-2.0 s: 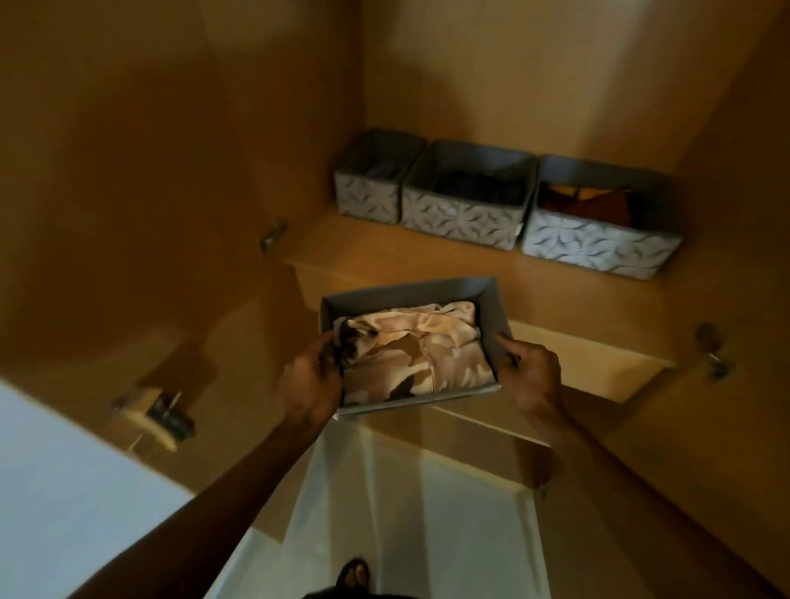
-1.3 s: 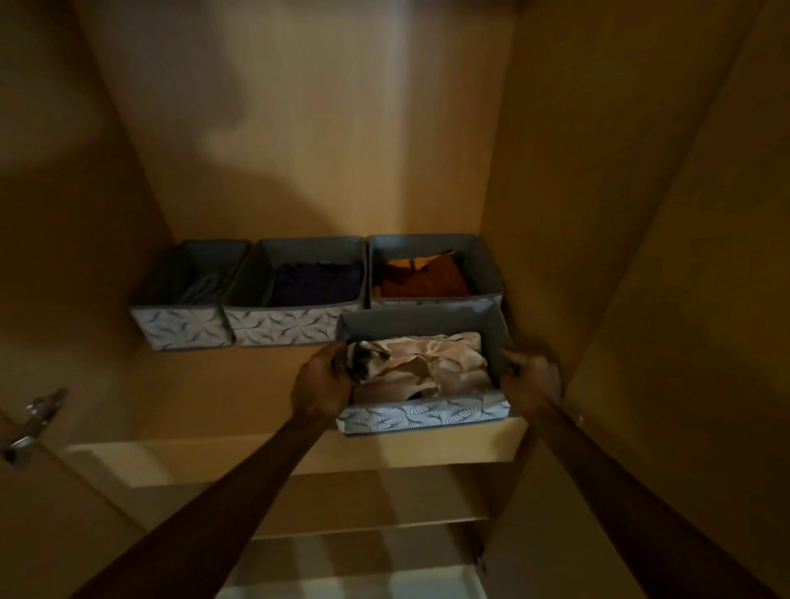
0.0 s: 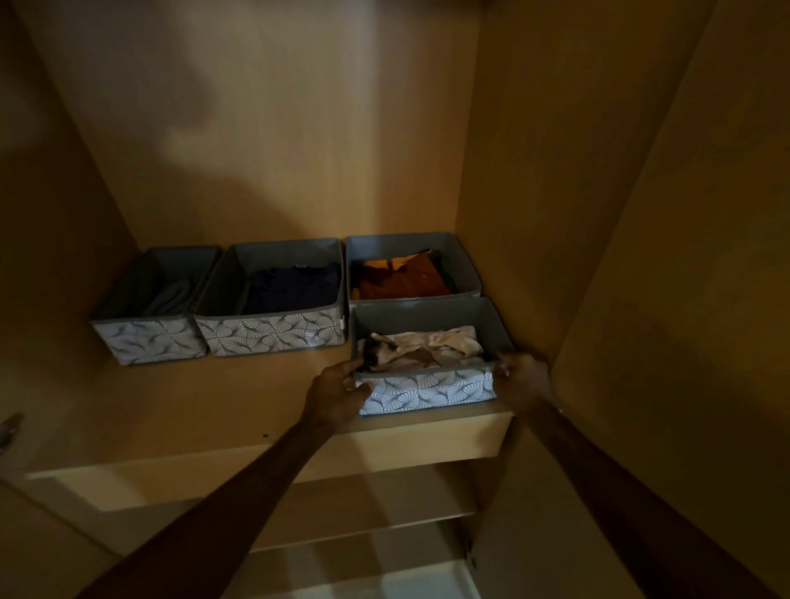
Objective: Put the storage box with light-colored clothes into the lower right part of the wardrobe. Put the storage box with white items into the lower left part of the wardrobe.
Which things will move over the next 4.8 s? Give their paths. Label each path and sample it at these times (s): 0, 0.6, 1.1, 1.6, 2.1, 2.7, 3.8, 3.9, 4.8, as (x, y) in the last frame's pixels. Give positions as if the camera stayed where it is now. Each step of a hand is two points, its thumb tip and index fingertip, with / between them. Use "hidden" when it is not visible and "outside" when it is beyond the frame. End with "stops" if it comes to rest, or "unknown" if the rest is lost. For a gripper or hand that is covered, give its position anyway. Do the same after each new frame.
left hand: (372, 385)/(364, 360) (364, 401)/(361, 380) (284, 589)/(288, 569) outside unknown
right hand: (498, 369)/(497, 359) (473, 388)/(480, 365) (381, 543)/(376, 527) outside unknown

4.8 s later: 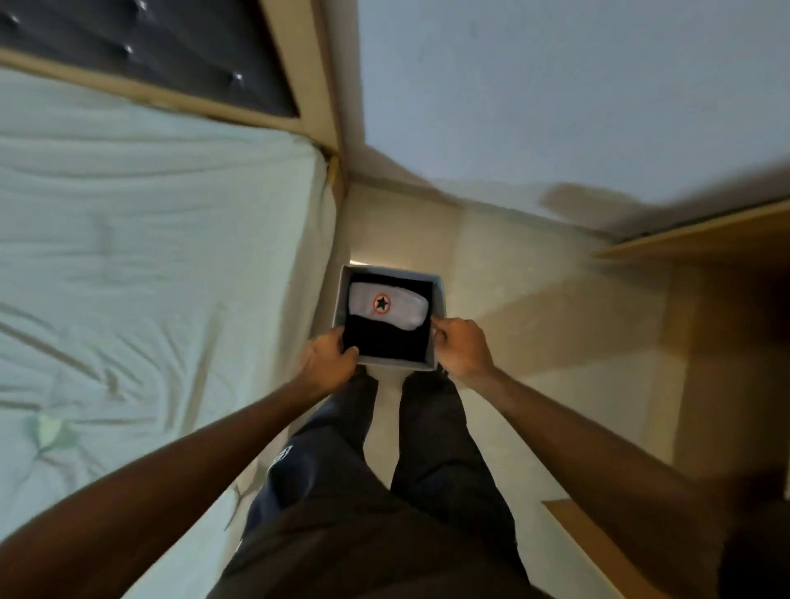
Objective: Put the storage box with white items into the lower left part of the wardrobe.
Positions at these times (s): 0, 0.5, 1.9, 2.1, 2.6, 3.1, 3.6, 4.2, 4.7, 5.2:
small patterned storage box with star-logo white item: (389, 316) (553, 360) outside outside outside outside outside outside stops
left hand: (356, 349)/(356, 340) (519, 366)/(526, 346) outside outside outside outside outside outside outside outside
right hand: (440, 332)/(430, 332) (611, 407)/(600, 410) outside outside outside outside outside outside outside outside

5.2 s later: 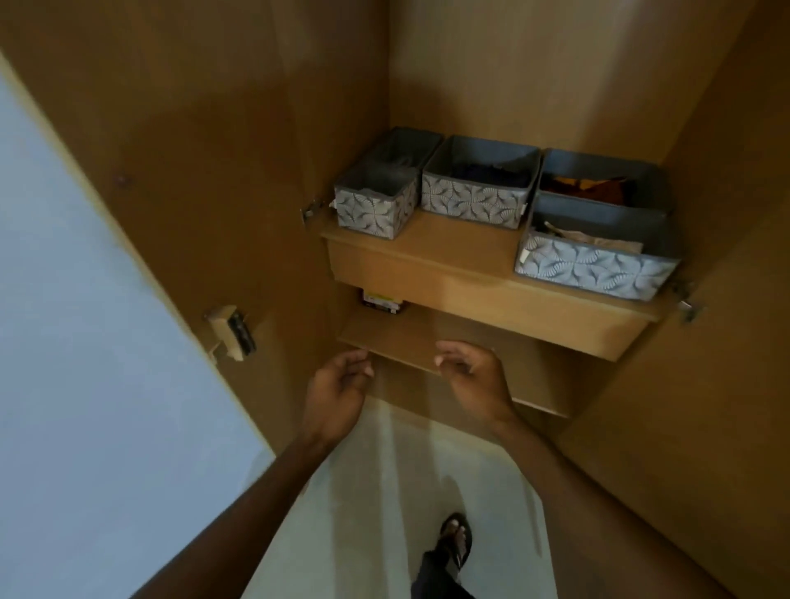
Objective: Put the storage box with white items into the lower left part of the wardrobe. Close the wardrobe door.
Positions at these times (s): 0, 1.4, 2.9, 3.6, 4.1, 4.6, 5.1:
wooden wardrobe door with handle and keyhole: (697, 432) outside (656, 158) (652, 137) (658, 134) (649, 121) (649, 121)
left hand: (369, 371)/(368, 355) outside (492, 221)/(535, 234) (483, 158)/(516, 166) (487, 165)/(516, 172) (398, 257)/(399, 252) (153, 294)/(151, 284)
right hand: (437, 360)/(434, 346) outside (523, 281)/(510, 244) (501, 214)/(494, 193) (505, 222)/(499, 184) (450, 264)/(448, 246) (258, 272)/(252, 256)

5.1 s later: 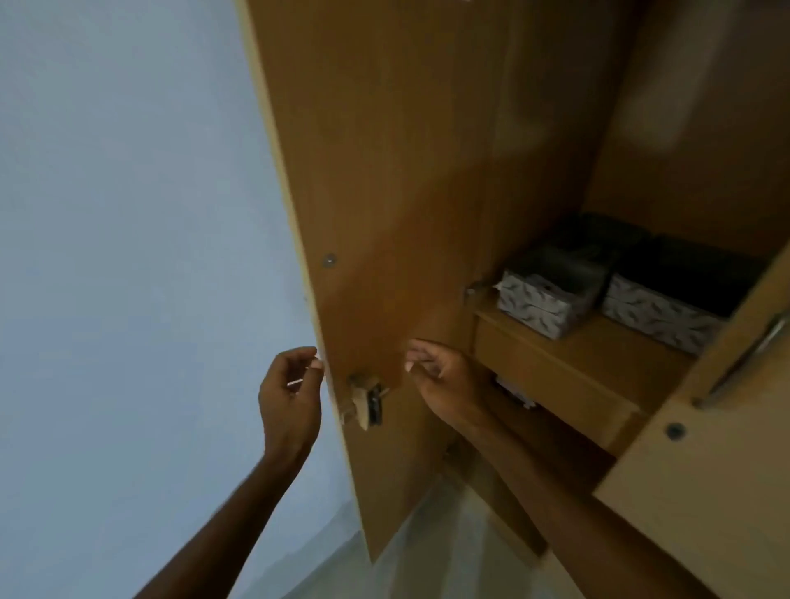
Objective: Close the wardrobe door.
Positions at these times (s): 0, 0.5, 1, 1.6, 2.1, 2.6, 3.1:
wooden wardrobe door with handle and inner latch: (389, 235) (398, 227) (487, 253) (558, 231) (590, 216) (597, 213) (612, 226)
left hand: (316, 361)/(317, 350) (302, 317)/(333, 322) (446, 350)/(449, 338) (588, 366)/(591, 354) (668, 338)/(682, 319) (680, 331)/(695, 307) (645, 315)/(643, 305)
right hand: (409, 362)/(408, 341) (396, 346)/(401, 320) (473, 350)/(521, 323) (630, 348)/(703, 314) (739, 306)/outside (747, 286)/outside (715, 327)/outside

